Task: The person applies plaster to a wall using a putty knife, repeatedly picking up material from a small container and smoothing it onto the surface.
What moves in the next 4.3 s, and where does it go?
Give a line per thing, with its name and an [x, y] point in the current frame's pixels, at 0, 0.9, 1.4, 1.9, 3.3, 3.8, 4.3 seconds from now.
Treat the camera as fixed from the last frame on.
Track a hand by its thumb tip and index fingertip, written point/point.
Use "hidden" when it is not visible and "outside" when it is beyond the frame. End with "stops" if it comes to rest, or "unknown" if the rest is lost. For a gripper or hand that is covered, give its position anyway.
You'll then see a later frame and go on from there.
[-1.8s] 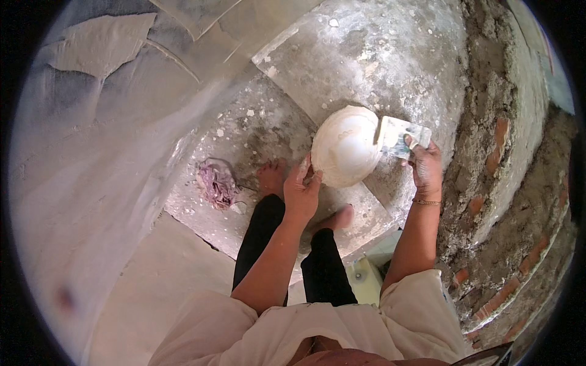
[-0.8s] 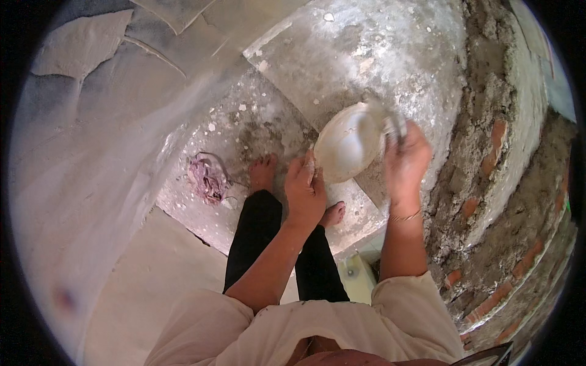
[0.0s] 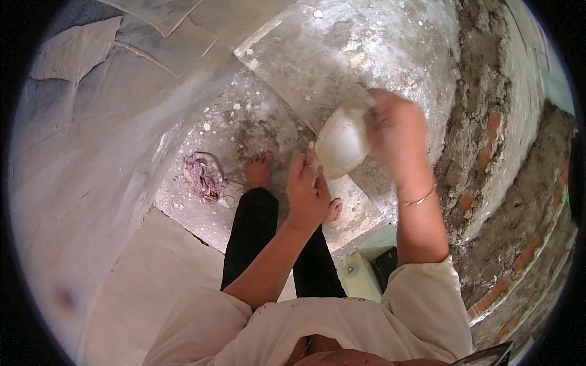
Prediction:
white plaster bucket: [344, 140] [340, 124] [339, 136] [341, 137] [343, 133] [345, 139] [352, 135]
metal putty knife: [362, 101] [316, 135] [360, 121] [343, 131] [335, 147] [390, 134] [358, 157]
left hand: [315, 172]/[315, 150] [311, 167]/[309, 147] [313, 164]/[306, 141] [309, 162]/[306, 141] [310, 159]/[309, 142] [318, 163]/[318, 155] [323, 161]/[324, 151]
right hand: [372, 111]/[364, 98] [343, 157]/[331, 139] [360, 138]/[359, 125] [352, 143]/[348, 132] [343, 162]/[341, 146] [391, 140]/[389, 129] [363, 161]/[361, 148]

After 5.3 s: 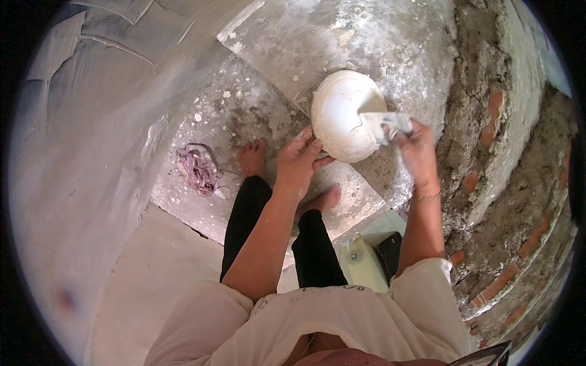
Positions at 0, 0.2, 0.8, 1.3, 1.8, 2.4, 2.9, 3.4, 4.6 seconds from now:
white plaster bucket: [348, 116] [347, 117] [349, 117] [347, 119] [351, 123] [347, 123] [346, 124] [352, 119] [333, 105]
metal putty knife: [385, 125] [388, 120] [371, 124] [367, 123] [362, 131] [357, 124] [359, 129] [354, 124] outside
left hand: [319, 141]/[318, 126] [322, 143]/[321, 129] [324, 146]/[321, 129] [322, 144]/[318, 127] [323, 144]/[319, 128] [325, 145]/[321, 127] [324, 145]/[321, 128] [324, 144]/[319, 131] [276, 138]/[280, 139]
right hand: [384, 132]/[383, 122] [390, 122]/[388, 114] [375, 126]/[372, 115] [371, 125]/[368, 115] [365, 133]/[363, 123] [366, 123]/[365, 114] [363, 129]/[363, 119] [365, 121]/[366, 114] outside

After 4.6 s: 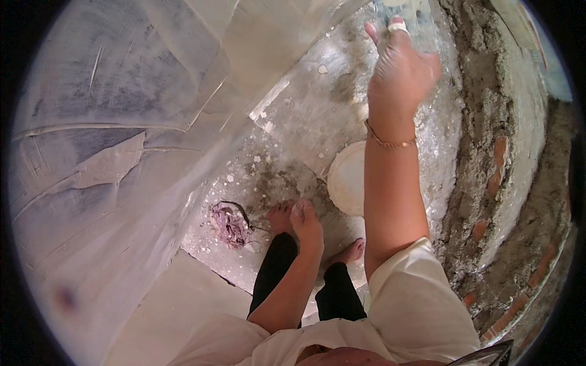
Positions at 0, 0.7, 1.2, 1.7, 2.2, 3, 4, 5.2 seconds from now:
metal putty knife: [399, 13] [394, 13] [368, 49] [327, 51] [334, 19] [388, 34] [362, 52] [362, 41]
left hand: [305, 203]/[309, 204] [309, 203]/[307, 199] [311, 206]/[306, 201] [318, 207]/[310, 202] [323, 207]/[315, 203] stops
right hand: [396, 25]/[396, 25] [376, 20]/[382, 11] [360, 76]/[366, 47] [336, 70]/[343, 43] [346, 29]/[349, 2] [371, 46]/[378, 19] [354, 75]/[363, 39] [346, 61]/[344, 52]

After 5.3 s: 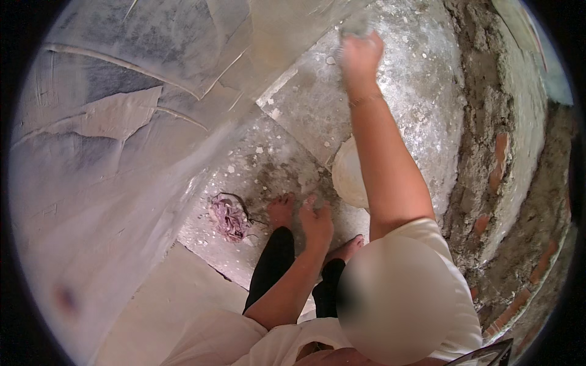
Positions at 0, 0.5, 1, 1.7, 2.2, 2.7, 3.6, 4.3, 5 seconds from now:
metal putty knife: [355, 27] [323, 27] outside outside [415, 5] [290, 6] [327, 90] [380, 33] [414, 3]
right hand: [346, 39]/[344, 32] [312, 51]/[315, 34] outside outside [403, 27]/[404, 15] [319, 48]/[304, 12] [324, 121]/[319, 86] [373, 57]/[378, 28] [407, 3]/[407, 1]

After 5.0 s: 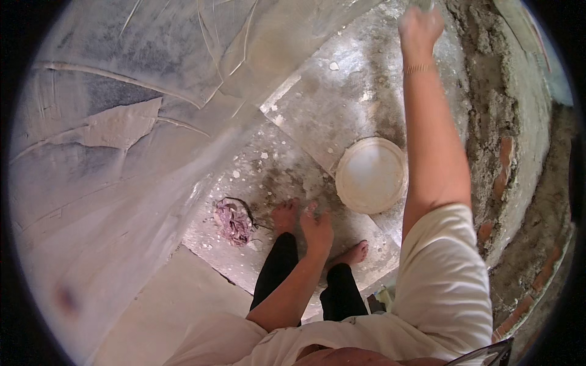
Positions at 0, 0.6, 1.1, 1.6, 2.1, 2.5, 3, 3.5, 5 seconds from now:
metal putty knife: [420, 6] hidden hidden [401, 118] [388, 162] [384, 163] [364, 152] [375, 172] [391, 155]
left hand: [326, 211]/[315, 204] [325, 209]/[315, 204] [329, 208]/[320, 203] [324, 208]/[318, 203] [333, 204]/[329, 199] [339, 206]/[334, 195] [337, 202]/[341, 196] [326, 197]/[343, 195] [332, 199]/[338, 194]
right hand: [413, 6]/[413, 4] outside outside [409, 139]/[405, 113] [384, 177]/[391, 155] [379, 185]/[383, 162] [367, 183]/[364, 159] [378, 191]/[377, 168] [391, 177]/[388, 157]

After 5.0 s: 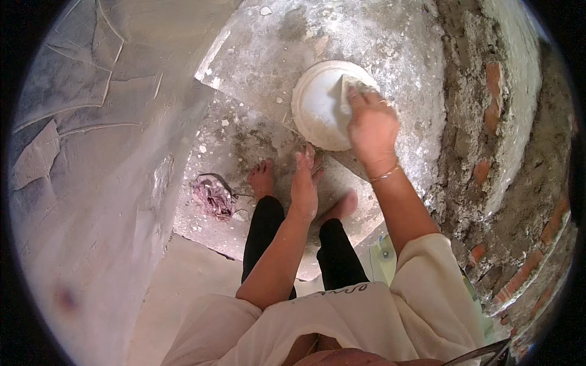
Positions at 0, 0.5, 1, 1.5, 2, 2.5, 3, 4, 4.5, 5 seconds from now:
metal putty knife: [353, 93] [340, 120] [338, 113] [258, 25] outside outside outside outside outside outside
left hand: [296, 154]/[307, 146] [293, 155]/[306, 145] [299, 155]/[312, 147] [285, 162]/[295, 152] [287, 162]/[297, 153] [303, 163]/[306, 151] [296, 160]/[302, 157] [296, 160]/[306, 165] stops
right hand: [358, 118]/[350, 96] [344, 138]/[341, 127] [340, 115]/[332, 103] [295, 27]/[276, 9] outside [196, 27]/outside unknown

